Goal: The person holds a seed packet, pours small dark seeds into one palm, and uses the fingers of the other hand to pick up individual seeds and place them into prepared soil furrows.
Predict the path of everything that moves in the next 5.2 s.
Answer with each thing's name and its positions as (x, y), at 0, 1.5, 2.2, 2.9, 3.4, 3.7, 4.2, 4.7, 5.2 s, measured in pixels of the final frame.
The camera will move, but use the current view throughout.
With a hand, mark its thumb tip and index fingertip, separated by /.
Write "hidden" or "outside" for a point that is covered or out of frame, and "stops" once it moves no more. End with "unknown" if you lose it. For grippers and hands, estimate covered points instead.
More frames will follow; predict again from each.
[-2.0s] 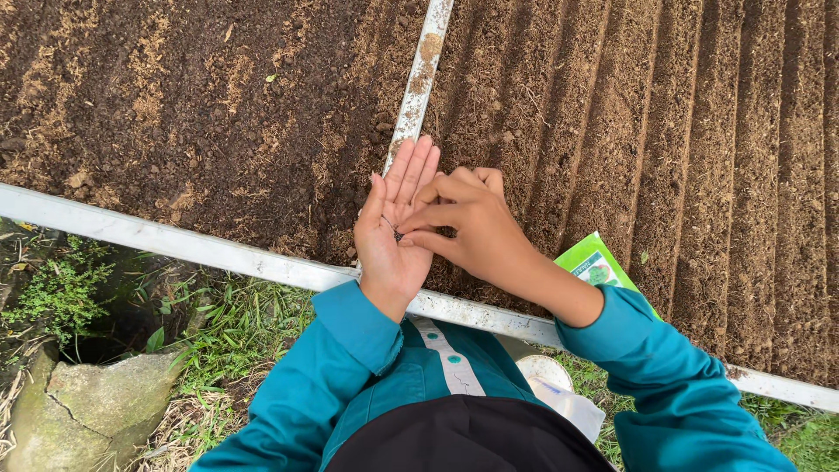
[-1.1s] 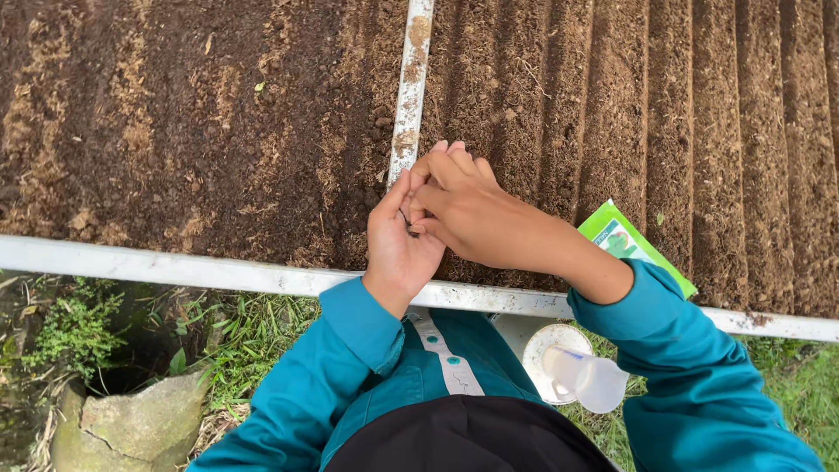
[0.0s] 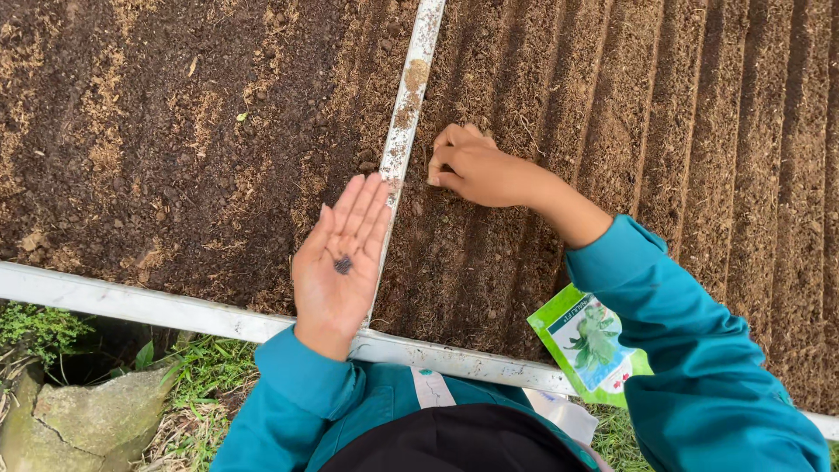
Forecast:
pile of small dark seeds: (342, 265) (335, 281) (351, 277) (384, 258) (385, 266) (387, 270) (383, 273) (376, 275) (374, 279)
left hand: (328, 208)/(359, 177) (308, 227)/(336, 188) (325, 219)/(356, 180) (342, 196)/(382, 146) (372, 209)/(384, 155) (339, 211)/(379, 155) (336, 214)/(372, 154) (317, 220)/(353, 156) (319, 226)/(356, 161)
right hand: (436, 180)/(440, 185) (449, 134)/(453, 133) (450, 106)/(456, 108) (405, 260)/(392, 225) (411, 261)/(397, 220) (413, 264)/(398, 224) (407, 269)/(394, 223) (394, 289)/(383, 246) (397, 285)/(384, 247)

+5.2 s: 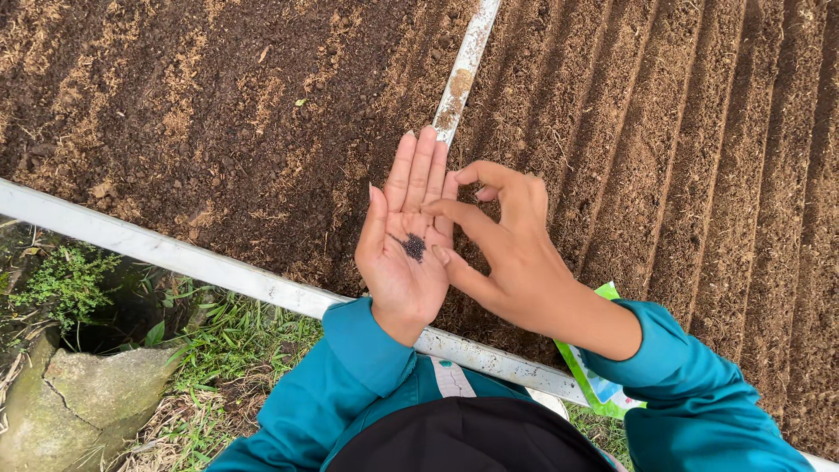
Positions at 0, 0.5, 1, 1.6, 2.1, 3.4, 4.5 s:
pile of small dark seeds: (413, 246) (407, 247) (403, 249) (405, 249) (429, 258) (432, 252) (446, 184)
left hand: (372, 189)/(410, 138) (358, 193)/(391, 139) (356, 193)/(391, 138) (359, 193)/(394, 139) (384, 186)/(440, 139) (404, 180)/(449, 145) (452, 122)/(485, 107)
right hand: (438, 248)/(429, 213) (413, 283)/(428, 225) (428, 287)/(420, 234) (436, 288)/(420, 238) (428, 275)/(413, 232) (438, 256)/(435, 249) (482, 139)/(485, 149)

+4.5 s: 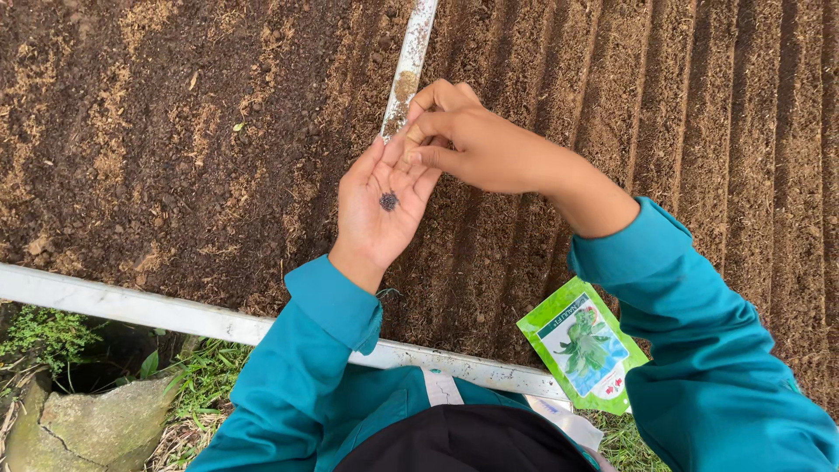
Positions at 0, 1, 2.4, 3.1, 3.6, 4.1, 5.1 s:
pile of small dark seeds: (388, 202) (355, 188) (343, 182) (347, 182) (347, 193) (359, 196) (381, 201)
left hand: (383, 138)/(418, 117) (336, 129)/(366, 98) (323, 124)/(354, 96) (311, 121)/(352, 89) (303, 123)/(346, 91) (334, 126)/(372, 100) (367, 147)/(404, 134)
right hand: (412, 155)/(419, 164) (442, 101)/(445, 103) (444, 53)/(446, 57) (359, 173)/(350, 154) (349, 193)/(345, 181) (363, 191)/(366, 187) (407, 117)/(404, 136)

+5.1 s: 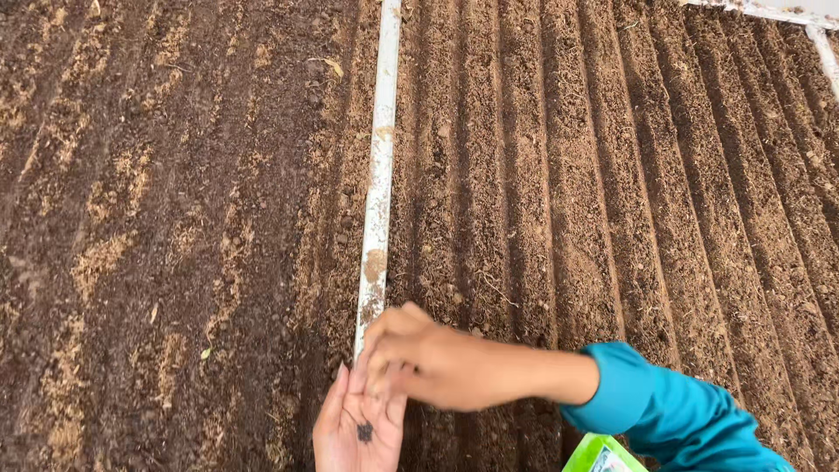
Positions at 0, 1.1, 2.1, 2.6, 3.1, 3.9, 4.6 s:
pile of small dark seeds: (364, 431) (353, 431) (349, 429) (348, 427) (346, 428) (337, 448) hidden
left hand: (341, 371)/(377, 339) (328, 374)/(363, 339) (324, 374)/(359, 339) (325, 374)/(357, 339) (321, 374)/(355, 339) (294, 391)/(339, 339) (340, 402)/(378, 356)
right hand: (375, 386)/(376, 393) (409, 196)/(412, 206) (409, 172)/(413, 178) (413, 155)/(416, 166) (411, 139)/(415, 143) (346, 468)/(353, 445) (368, 468)/(368, 455)

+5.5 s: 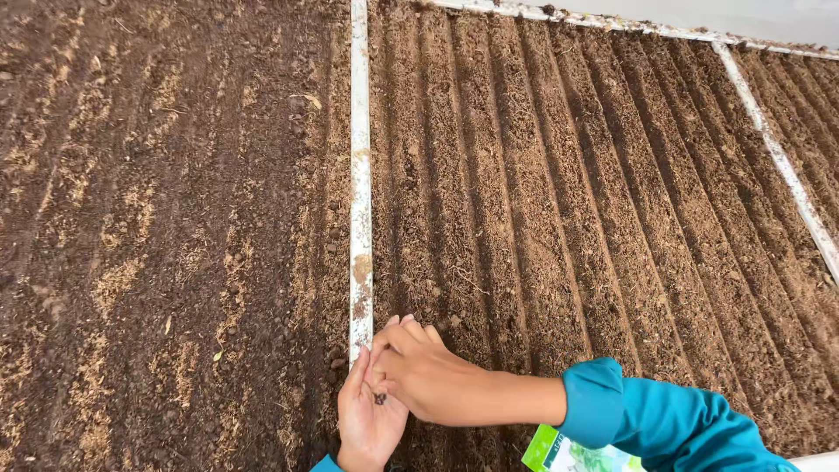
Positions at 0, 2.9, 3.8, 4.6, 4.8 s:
pile of small dark seeds: (380, 397) hidden (368, 320) (388, 328) (387, 326)
left hand: (364, 349)/(393, 324) (330, 351)/(365, 325) (325, 278)/(349, 235) stops
right hand: (379, 385)/(387, 381) (382, 101)/(387, 104) (369, 247)/(368, 248) (395, 331)/(390, 324) (391, 325)/(389, 321)

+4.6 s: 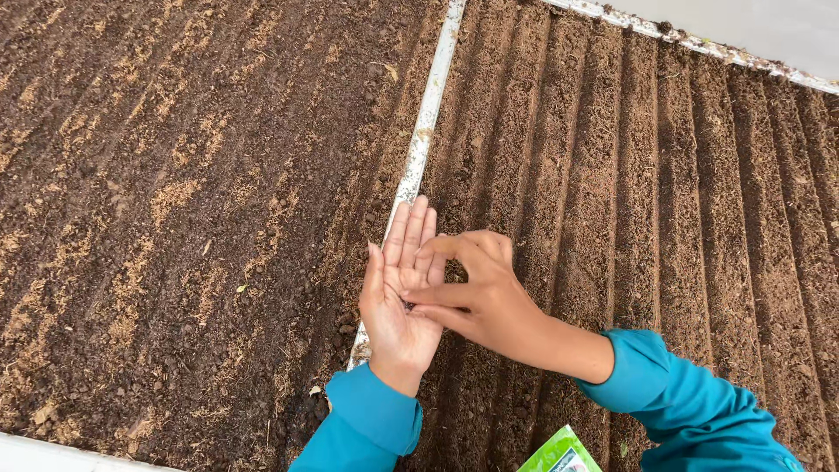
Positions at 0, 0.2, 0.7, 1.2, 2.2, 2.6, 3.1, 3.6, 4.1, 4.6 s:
pile of small dark seeds: (409, 305) (409, 304) hidden hidden (414, 273) (409, 276) (406, 272) (402, 268) (382, 270) (378, 273)
left hand: (364, 244)/(401, 206) (366, 241)/(401, 205) (378, 236)/(409, 205) (378, 226)/(408, 197) (396, 231)/(428, 207) (388, 234)/(426, 215) (388, 234)/(423, 214) (384, 232)/(417, 211) (360, 226)/(387, 200) (326, 233)/(380, 199)
right hand: (415, 311)/(412, 302) (413, 304)/(413, 299) (417, 291)/(426, 289) (400, 273)/(412, 271) (477, 79)/(475, 91) (472, 85)/(471, 98) (468, 73)/(479, 83) (471, 61)/(475, 65) (407, 215)/(397, 205) (395, 284)/(383, 268)

